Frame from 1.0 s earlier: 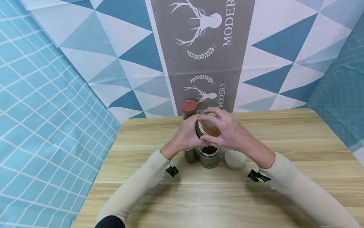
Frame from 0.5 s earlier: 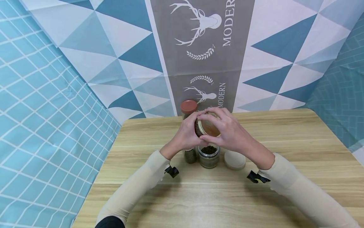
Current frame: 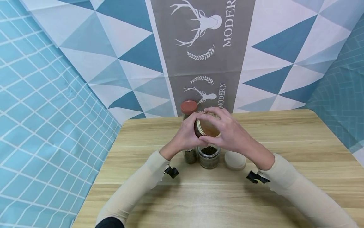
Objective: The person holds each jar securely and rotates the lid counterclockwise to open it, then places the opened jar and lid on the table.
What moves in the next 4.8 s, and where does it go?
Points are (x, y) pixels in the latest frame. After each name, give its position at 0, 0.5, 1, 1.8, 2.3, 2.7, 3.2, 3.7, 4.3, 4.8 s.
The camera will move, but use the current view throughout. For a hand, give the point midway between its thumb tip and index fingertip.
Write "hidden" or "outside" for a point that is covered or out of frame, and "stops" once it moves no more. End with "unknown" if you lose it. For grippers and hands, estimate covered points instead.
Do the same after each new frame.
right hand: (196, 128) (199, 123) (197, 126) (198, 129) (199, 132) (200, 136) (201, 129) (201, 123) (198, 128) (198, 129)

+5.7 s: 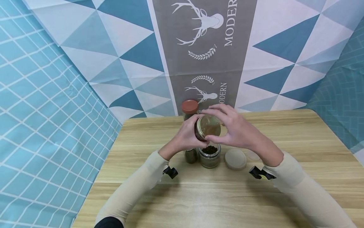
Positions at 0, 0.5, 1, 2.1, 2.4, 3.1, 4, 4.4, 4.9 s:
right hand: (202, 126) (204, 120) (200, 126) (200, 132) (200, 132) (204, 122) (200, 127) (199, 129) (200, 133)

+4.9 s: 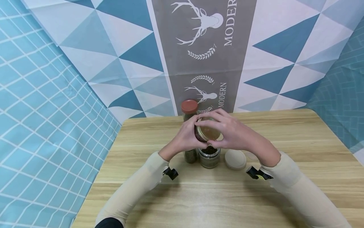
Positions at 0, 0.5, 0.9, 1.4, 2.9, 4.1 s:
right hand: (199, 134) (201, 130) (202, 122) (199, 124) (200, 135) (205, 137)

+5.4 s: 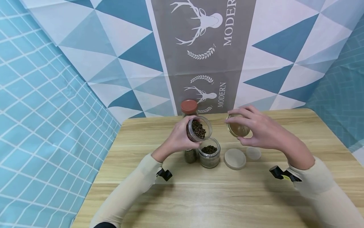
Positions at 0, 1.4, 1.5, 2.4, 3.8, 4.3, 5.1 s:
short clear jar of peppercorns: (198, 129) (199, 129) (199, 129) (199, 129) (199, 128) (195, 126) (172, 126)
gold metal jar lid: (238, 125) (265, 127) (265, 128) (267, 145) (271, 152) stops
left hand: (197, 131) (197, 131) (197, 131) (198, 131) (198, 130) (195, 129) (172, 127)
right hand: (231, 130) (258, 130) (258, 131) (264, 149) (262, 157) stops

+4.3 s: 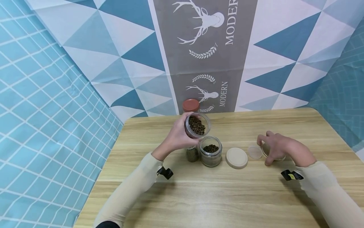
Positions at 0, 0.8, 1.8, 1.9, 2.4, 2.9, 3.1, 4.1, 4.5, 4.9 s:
short clear jar of peppercorns: (196, 125) (174, 125) (164, 126) (163, 127) (165, 131) (168, 137) (169, 138) (175, 149) stops
left hand: (196, 128) (174, 126) (166, 125) (166, 125) (165, 130) (167, 138) (168, 140) (175, 151) stops

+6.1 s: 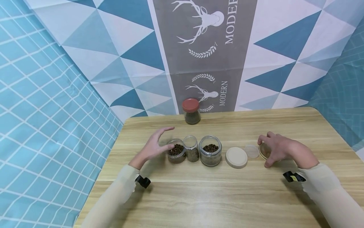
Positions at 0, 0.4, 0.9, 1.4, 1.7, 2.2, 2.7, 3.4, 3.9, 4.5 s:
left hand: (170, 137) (165, 133) (161, 131) (159, 132) (159, 132) (161, 133) (160, 134) (161, 135) stops
right hand: (263, 157) (261, 156) (256, 147) (247, 137) (235, 130) (222, 120) (212, 119) (199, 115) (190, 114) (186, 112)

